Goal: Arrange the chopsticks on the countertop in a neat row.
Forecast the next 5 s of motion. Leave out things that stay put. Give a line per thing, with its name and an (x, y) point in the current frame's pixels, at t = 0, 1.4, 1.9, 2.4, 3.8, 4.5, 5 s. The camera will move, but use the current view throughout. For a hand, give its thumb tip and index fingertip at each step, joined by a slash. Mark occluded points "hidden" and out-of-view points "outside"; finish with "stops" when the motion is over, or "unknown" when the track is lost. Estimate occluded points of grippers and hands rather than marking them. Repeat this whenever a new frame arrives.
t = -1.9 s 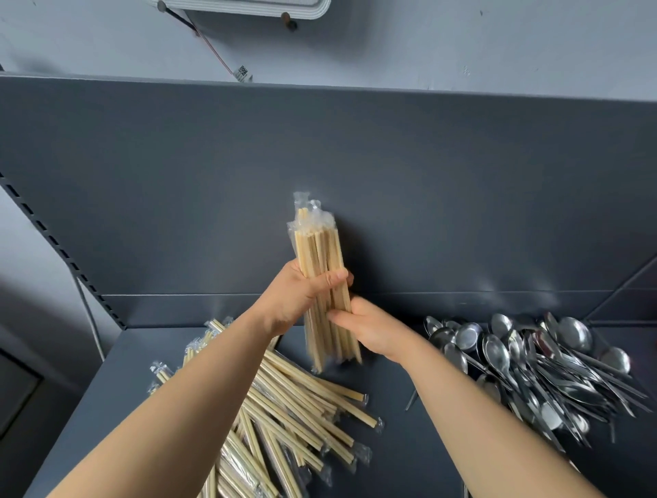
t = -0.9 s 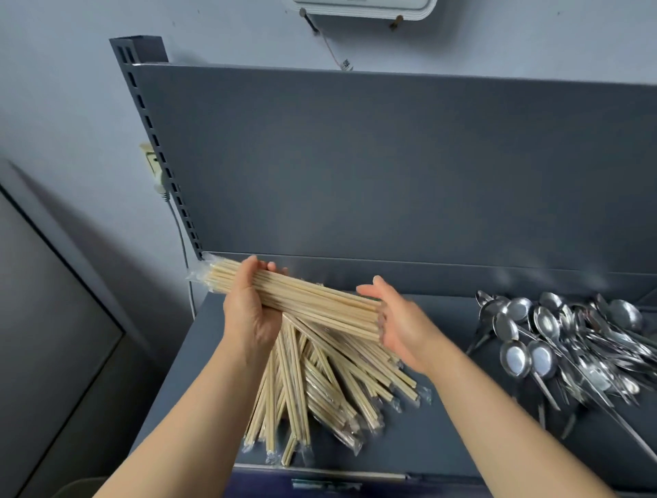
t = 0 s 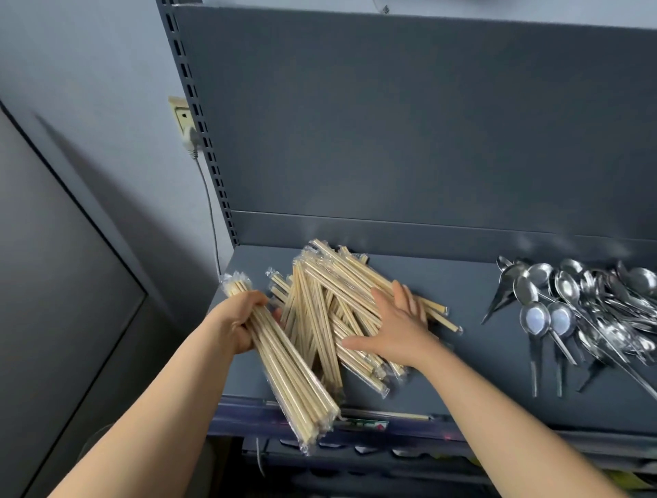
large bundle of wrapped chopsticks: (282, 361) (326, 345) (300, 350) (305, 320) (333, 379) (335, 379) (338, 382)
loose heap of wrapped chopsticks: (344, 308) (375, 290) (375, 288) (386, 279) (386, 285) (386, 285) (386, 278)
left hand: (271, 305)/(273, 306) (321, 286)/(321, 288) (309, 288)/(315, 294) (286, 275)/(287, 274) (284, 351)/(289, 335) (297, 341)/(286, 317) (304, 293)/(311, 283)
right hand: (342, 341)/(374, 283) (355, 326)/(359, 300) (348, 341)/(354, 314) (379, 311)/(377, 298) (390, 386)/(383, 343) (387, 356)/(383, 326) (391, 316)/(392, 287)

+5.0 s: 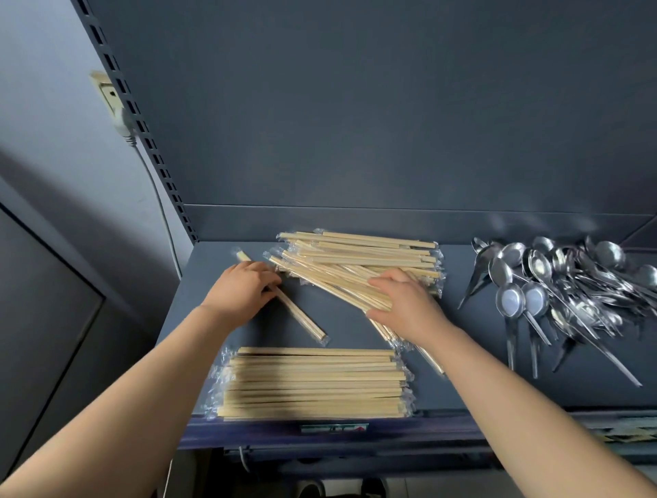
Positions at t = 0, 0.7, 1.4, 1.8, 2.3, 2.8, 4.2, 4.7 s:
wrapped pair of chopsticks: (281, 296) (313, 328) (313, 328) (315, 345) hidden hidden hidden hidden
loose heap of wrapped chopsticks: (359, 269) (357, 265) (357, 266) (378, 258) stops
small bundle of wrapped chopsticks: hidden hidden (350, 277) (350, 277) (351, 277) (353, 274) (312, 233) (300, 274)
left hand: (274, 291)/(280, 280) (273, 279)/(254, 251) (267, 293)/(255, 270) (258, 305)/(264, 294) (301, 276)/(286, 249) (291, 247)/(289, 245) (303, 110)/(329, 152) (224, 198)/(241, 216)
right hand: (367, 310)/(367, 278) (371, 294)/(363, 285) (344, 307)/(333, 288) (337, 315)/(338, 313) (366, 293)/(362, 260) (374, 283)/(366, 266) (287, 256)/(288, 247) (314, 300)/(313, 284)

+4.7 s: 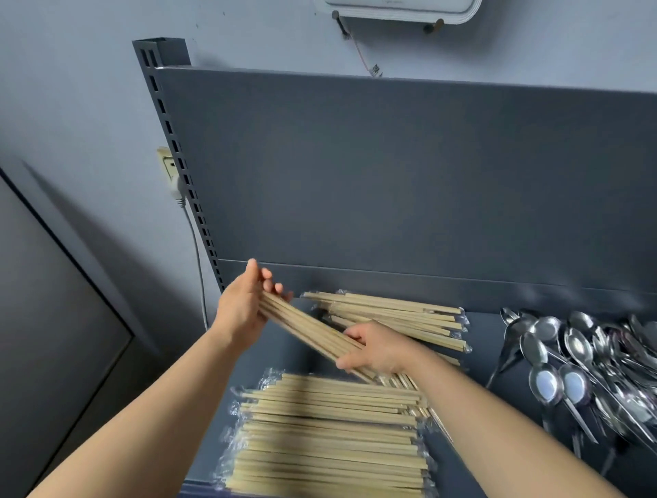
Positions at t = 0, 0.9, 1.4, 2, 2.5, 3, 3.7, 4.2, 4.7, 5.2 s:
small bundle of wrapped chopsticks: (320, 337) (334, 387) (328, 385) (327, 386) (324, 382) (327, 379) (327, 379) (332, 376) stops
left hand: (255, 259)/(269, 277) (317, 376)/(321, 372) (261, 361)/(264, 350) (255, 380)/(261, 360) (286, 417)/(282, 359) (260, 367)/(261, 350) (252, 414)/(237, 400) (252, 395)/(254, 365) (268, 368)/(259, 340) (321, 351)/(320, 354)
right hand: (333, 366)/(333, 347) (389, 355)/(376, 351) (431, 384)/(416, 368) (389, 390)/(389, 359) (361, 417)/(369, 364) (387, 387)/(389, 359) (412, 416)/(411, 387) (407, 403)/(409, 374) (411, 378)/(411, 354) (425, 370)/(419, 351)

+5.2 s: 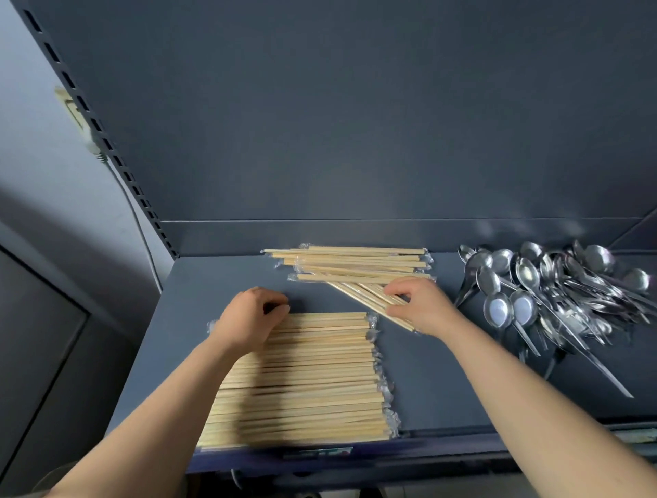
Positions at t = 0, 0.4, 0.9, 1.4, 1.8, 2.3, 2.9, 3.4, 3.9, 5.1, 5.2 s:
loose heap of wrapped chopsticks: (357, 272) (355, 272) (351, 278) (347, 279) (336, 276) (336, 263) (336, 263) (336, 263) (337, 263) (299, 282) (303, 282)
left hand: (283, 305)/(283, 308) (302, 264)/(315, 262) (294, 271)/(296, 267) (287, 272)/(292, 265) (263, 268)/(273, 259) (275, 285)/(268, 290) (242, 309)/(251, 292) (242, 303)/(233, 294) (246, 275)/(242, 262) (257, 279)/(251, 262) (266, 276)/(258, 259)
right hand: (388, 312)/(382, 294) (382, 307)/(366, 292) (374, 282)/(370, 263) (370, 307)/(387, 293) (357, 302)/(345, 289) (368, 293)/(365, 283) (357, 305)/(351, 282) (356, 305)/(349, 287) (386, 271)/(384, 254) (343, 273)/(333, 273) (345, 278)/(340, 286)

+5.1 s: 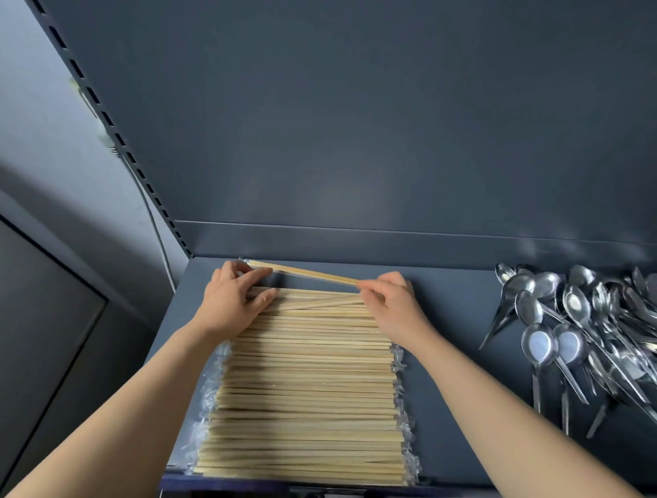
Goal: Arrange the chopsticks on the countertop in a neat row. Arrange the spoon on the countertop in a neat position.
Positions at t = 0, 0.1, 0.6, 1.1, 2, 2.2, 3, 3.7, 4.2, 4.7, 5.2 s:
loose heap of wrapped chopsticks: (316, 293) (321, 293) (317, 299) (320, 299) (311, 307) (311, 306) (310, 299) stops
bunch of steel spoons: hidden hidden hidden hidden hidden hidden (544, 370) (544, 370) (544, 370) (554, 353) (581, 341)
left hand: (272, 289)/(267, 268) (282, 287)/(275, 265) (249, 286)/(255, 273) (263, 304)/(268, 296) (236, 325)/(230, 294) (237, 333)/(231, 298) (251, 419)/(229, 366) (227, 398)/(213, 355) (296, 356)/(279, 334) (556, 351)/(523, 339) (572, 329)/(560, 332)
right hand: (366, 288)/(354, 287) (367, 294)/(360, 301) (392, 294)/(385, 279) (363, 318)/(355, 301) (378, 335)/(387, 306) (376, 344)/(387, 311) (338, 436)/(360, 377) (387, 414)/(403, 369) (452, 384)/(442, 355) (648, 361)/(641, 345) outside

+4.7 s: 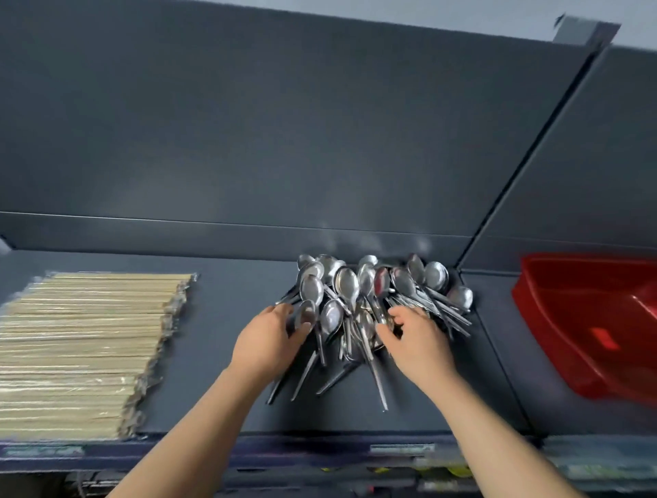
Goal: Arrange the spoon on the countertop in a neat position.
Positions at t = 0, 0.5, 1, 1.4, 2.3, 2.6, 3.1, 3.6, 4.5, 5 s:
bunch of steel spoons: (306, 320) (322, 308) (335, 300) (259, 319) (289, 304) (292, 308) (247, 324) (258, 336) (276, 313) (295, 316)
steel spoon: (351, 303) (351, 303) (351, 303) (350, 305) (358, 303) (337, 298) (268, 325) hidden hidden hidden
left hand: (307, 319)/(292, 312) (321, 299)/(311, 302) (319, 279)/(330, 288) (268, 279)/(279, 284) (313, 295)/(306, 297) (294, 279)/(301, 282) (252, 277)/(265, 289) (290, 311)/(280, 309) (304, 285)/(292, 288) (311, 291)/(317, 291)
right hand: (378, 324)/(386, 313) (412, 302)/(402, 313) (379, 307)/(366, 313) (350, 303)/(355, 303) (365, 331)/(368, 324) (350, 325)/(345, 325) (328, 330)/(360, 340) (335, 327)/(357, 341) (332, 300)/(341, 317) (359, 290)/(354, 297)

